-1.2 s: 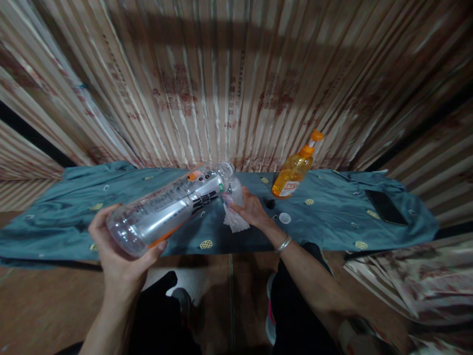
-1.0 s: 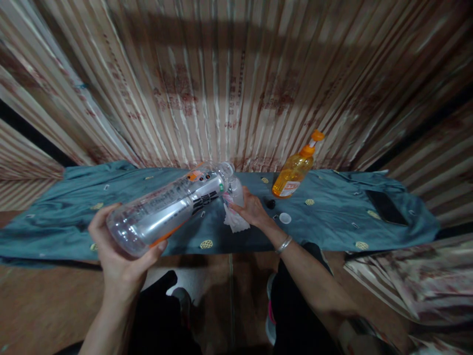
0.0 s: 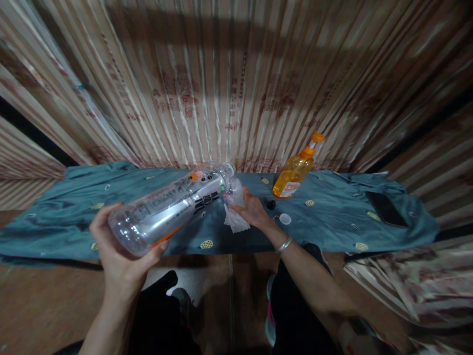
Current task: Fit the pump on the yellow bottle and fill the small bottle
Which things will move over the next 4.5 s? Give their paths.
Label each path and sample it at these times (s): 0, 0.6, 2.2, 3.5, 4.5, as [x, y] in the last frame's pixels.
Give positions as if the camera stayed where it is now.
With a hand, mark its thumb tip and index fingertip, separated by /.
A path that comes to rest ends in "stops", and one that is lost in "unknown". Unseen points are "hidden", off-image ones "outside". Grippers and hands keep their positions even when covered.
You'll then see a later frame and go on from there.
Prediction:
large clear plastic water bottle: [169, 209] [171, 209] [180, 205] stops
left hand: [170, 240]/[118, 207] [168, 241]/[118, 208] [168, 234]/[131, 209] stops

